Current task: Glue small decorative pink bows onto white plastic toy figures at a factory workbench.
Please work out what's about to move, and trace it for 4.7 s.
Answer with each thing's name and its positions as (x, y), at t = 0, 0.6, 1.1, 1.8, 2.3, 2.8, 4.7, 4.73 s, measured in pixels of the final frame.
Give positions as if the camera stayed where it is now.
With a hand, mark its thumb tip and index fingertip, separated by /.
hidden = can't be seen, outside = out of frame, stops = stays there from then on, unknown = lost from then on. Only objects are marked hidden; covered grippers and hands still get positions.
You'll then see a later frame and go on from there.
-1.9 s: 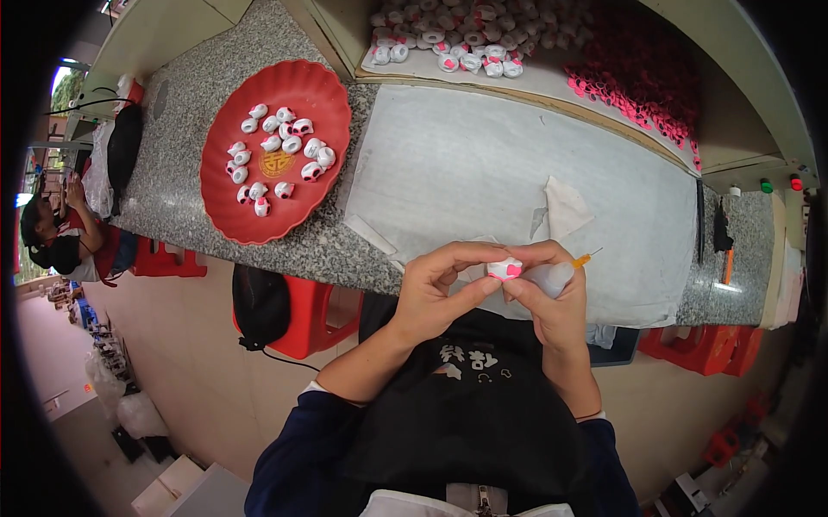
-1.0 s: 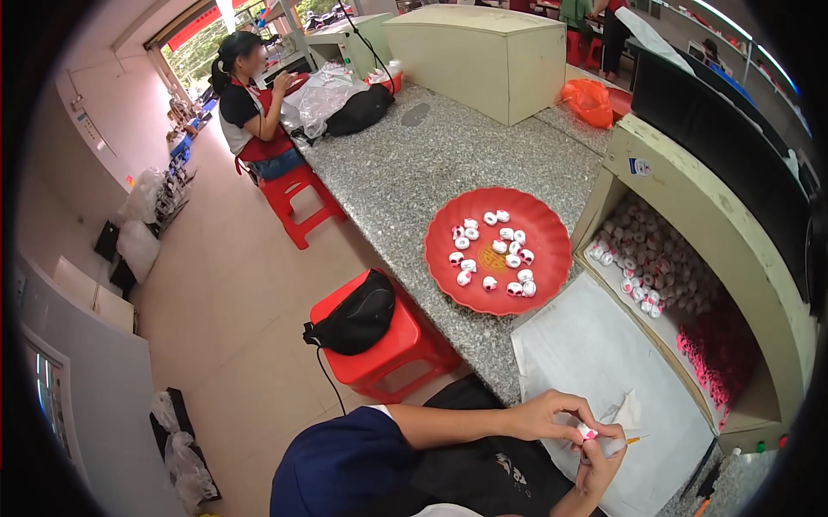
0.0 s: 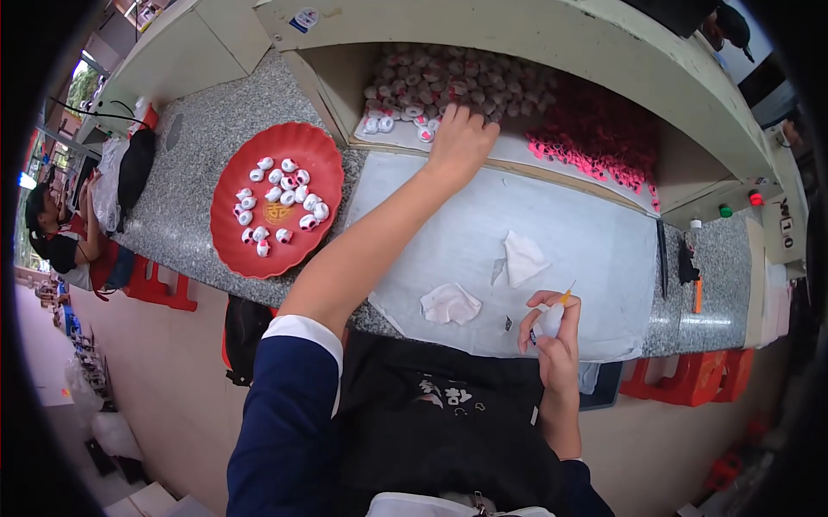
translucent glue bottle with orange nozzle: (549, 321) (554, 318) (519, 350) (520, 352) (517, 352) (520, 352) (529, 311) (528, 312)
white toy figure head with pink bow: hidden (450, 290) (452, 293) (453, 295) (455, 299) (457, 298) (476, 298) (476, 299)
left hand: (481, 140)/(486, 135) (451, 305)/(449, 272) (452, 309)/(448, 273) (452, 311)/(450, 277) (457, 318)/(456, 284) (455, 314)/(458, 285) (468, 310)/(476, 285) (469, 311)/(478, 287)
right hand: (541, 335)/(551, 293) (542, 327)/(571, 312) (490, 363)/(538, 343) (492, 364)/(537, 350) (489, 366)/(534, 350) (494, 362)/(533, 346) (490, 318)/(499, 309) (489, 318)/(499, 309)

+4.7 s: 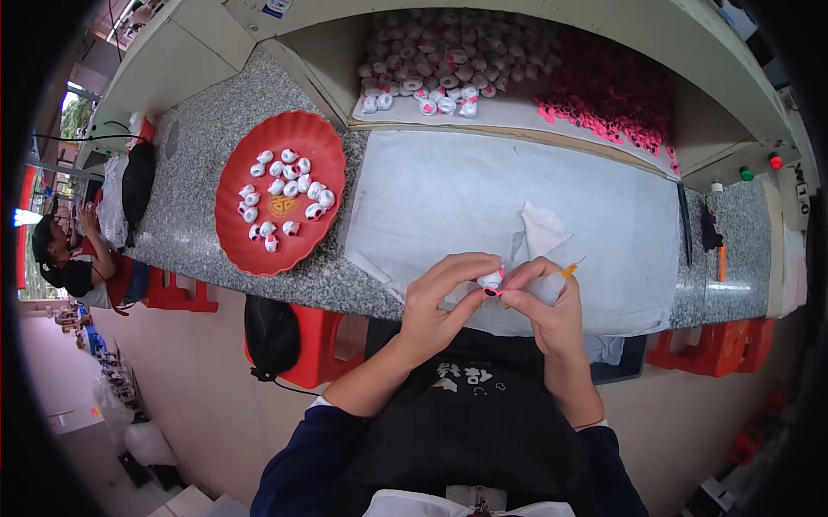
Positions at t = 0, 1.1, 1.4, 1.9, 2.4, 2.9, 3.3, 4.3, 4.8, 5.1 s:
translucent glue bottle with orange nozzle: (547, 288) (531, 293) (528, 290) (530, 288) (534, 292) (543, 288) (526, 286) (535, 290) (555, 279) (577, 279)
white toy figure head with pink bow: (490, 278) (489, 295) (490, 285) (492, 284) (491, 285) (503, 279) (486, 275) (496, 290) (422, 233) (364, 232)
left hand: (484, 292)/(491, 265) (478, 309)/(485, 281) (478, 298)/(486, 269) (478, 297)/(486, 272) (480, 295)/(486, 273) (492, 300)/(497, 277) (477, 301)/(480, 273) (485, 307)/(495, 289) (418, 249)/(419, 233) (276, 192)/(269, 175)
right hand: (506, 298)/(516, 288) (492, 306)/(491, 279) (491, 296)/(492, 271) (492, 294)/(493, 269) (497, 296)/(497, 272) (510, 290)/(508, 270) (492, 288)/(489, 265) (500, 297)/(502, 281) (519, 284)/(520, 257) (551, 277)/(553, 257)

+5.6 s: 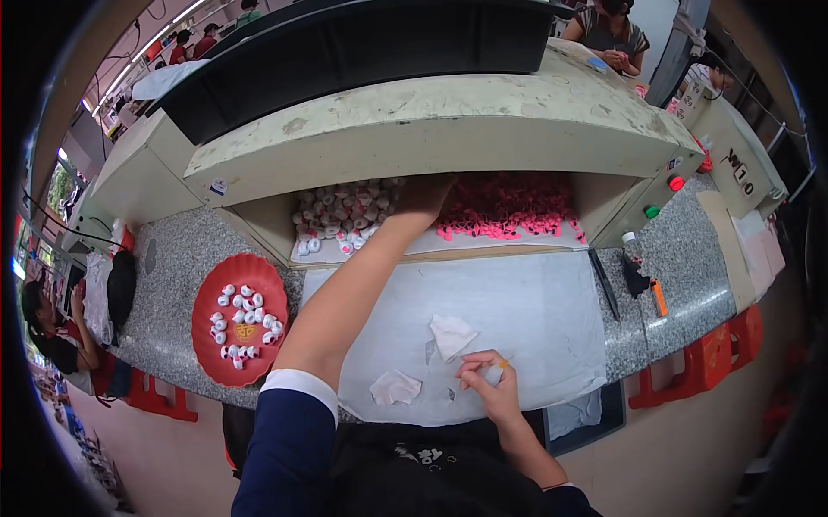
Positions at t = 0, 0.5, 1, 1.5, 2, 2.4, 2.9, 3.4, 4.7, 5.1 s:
translucent glue bottle with orange nozzle: (492, 375) (486, 384) (492, 377) (491, 375) (499, 372) (497, 363) (478, 364) (484, 370) (445, 420) (446, 419)
white toy figure head with pink bow: hidden hidden hidden hidden hidden (406, 218) (380, 355) (381, 372) hidden (394, 379)
left hand: (448, 189)/(453, 177) (442, 205)/(443, 187) (428, 220)/(432, 213) (454, 223)/(452, 202) (438, 219)/(445, 200) (413, 224)/(415, 212) (378, 362)/(383, 341) (384, 388)/(377, 361) unknown
right hand: (465, 374)/(466, 361) (461, 383)/(461, 371) (466, 376)/(466, 362) (466, 374)/(467, 360) (471, 370)/(474, 357) (483, 369)/(491, 342) (472, 378)/(478, 335) (489, 379)/(500, 352) (427, 440)/(463, 415) (427, 438)/(463, 414)

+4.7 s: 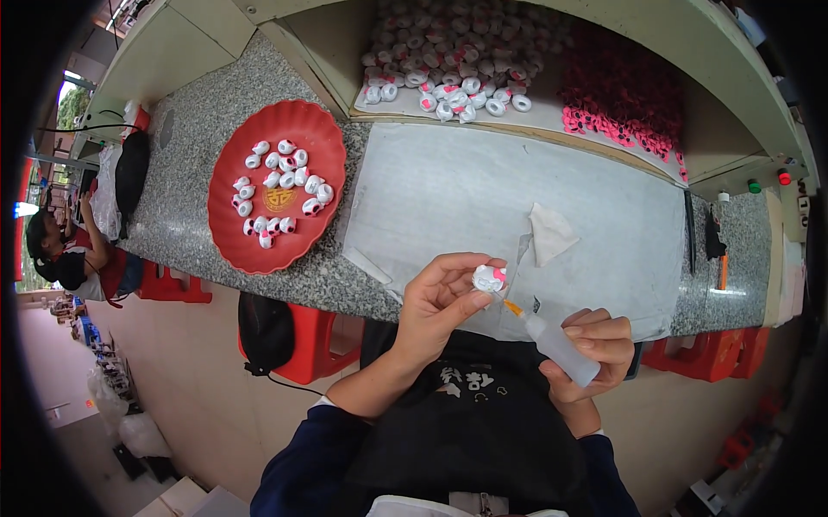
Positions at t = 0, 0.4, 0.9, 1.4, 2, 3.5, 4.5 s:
translucent glue bottle with orange nozzle: (561, 349) (562, 347) (558, 348) (566, 343) (601, 136) (552, 296) (546, 308)
white toy figure head with pink bow: hidden (489, 278) (492, 283) (497, 280) (452, 259) (493, 284) (500, 300)
small pink and black decoration: hidden hidden hidden hidden hidden (493, 294) (500, 311)
right hand: (534, 372)/(582, 345) (534, 370)/(583, 344) (529, 371)/(580, 346) (540, 363)/(586, 339) (593, 134)/(598, 123) (506, 300)/(521, 288) (505, 313)/(508, 284)

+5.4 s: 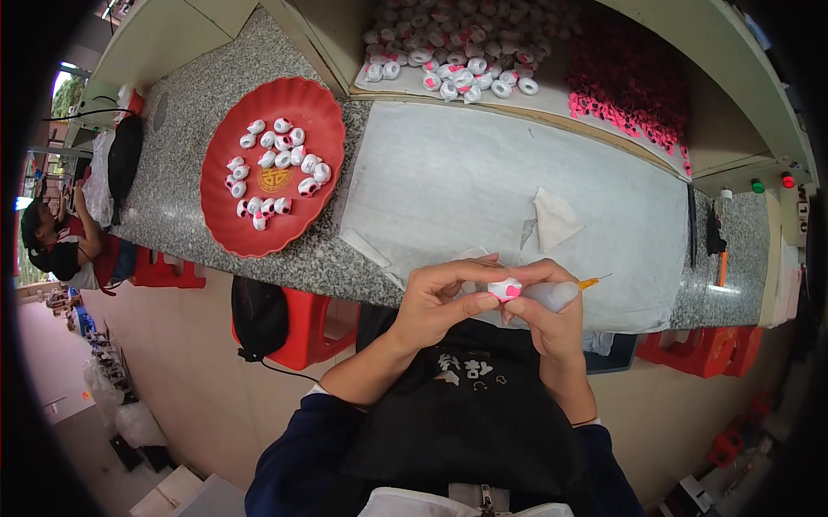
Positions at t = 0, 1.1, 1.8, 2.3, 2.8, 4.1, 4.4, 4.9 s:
translucent glue bottle with orange nozzle: (552, 295) (521, 287) (551, 282) (578, 262) (588, 275) (629, 249) (599, 188) (594, 229)
white toy figure head with pink bow: (505, 290) (463, 245) (493, 277) hidden hidden hidden hidden hidden
white toy figure head with pink bow: (528, 85) (528, 85) (528, 85) (528, 85) hidden (490, 246) (384, 268) (303, 215)
small pink and black decoration: (505, 301) hidden (501, 285) hidden hidden hidden hidden hidden
crumpled white tissue: hidden (478, 247) (480, 258) (481, 265) stops
left hand: (491, 303)/(499, 274) (460, 257)/(464, 229) (495, 292)/(499, 259) (324, 172)/(301, 143) (542, 99)/(537, 95) (487, 261)/(491, 214) (385, 294)/(380, 249) (295, 245)/(290, 202)
right hand: (511, 300)/(512, 271) (488, 262)/(494, 248) (509, 282)/(512, 259) (545, 256)/(548, 226) (566, 271)/(580, 230) (636, 254)/(629, 227) (604, 197)/(593, 177) (595, 104)/(575, 82)

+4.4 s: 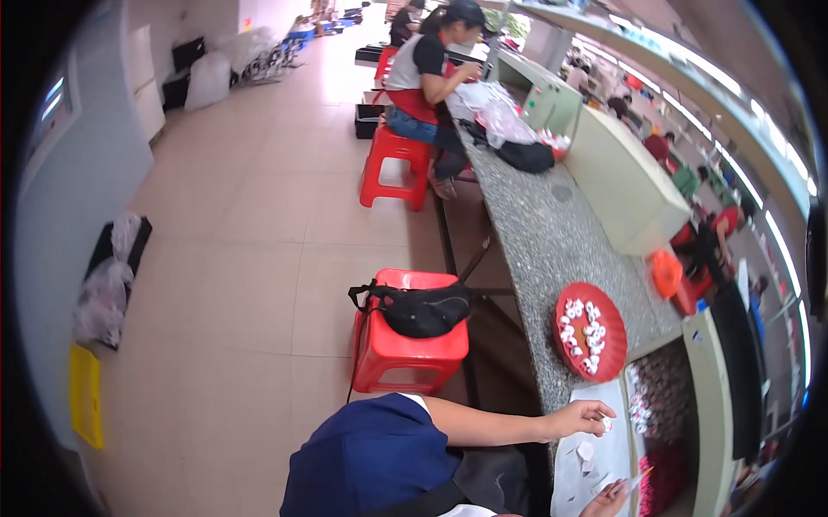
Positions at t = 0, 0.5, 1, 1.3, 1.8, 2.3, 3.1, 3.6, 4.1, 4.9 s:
translucent glue bottle with orange nozzle: (627, 486) (606, 500) (583, 513) outside (604, 507) (622, 512) (616, 502) stops
white toy figure head with pink bow: (607, 423) (615, 382) (600, 446) (611, 446) (605, 454) (614, 464) stops
left hand: (602, 428)/(612, 417) (616, 385)/(622, 375) (600, 444)/(608, 438) (606, 446)/(614, 437) (602, 455)/(610, 445) (603, 469)/(611, 458) (601, 470)/(609, 459) (600, 470)/(609, 459) (599, 472)/(608, 461) (592, 475)/(607, 467)
right hand: (626, 490)/(629, 481) (636, 473)/(641, 459) (588, 515)/(599, 512) outside (603, 512)/(608, 509) (625, 515)/(627, 513) (615, 500)/(618, 506) (612, 501)/(618, 507) stops

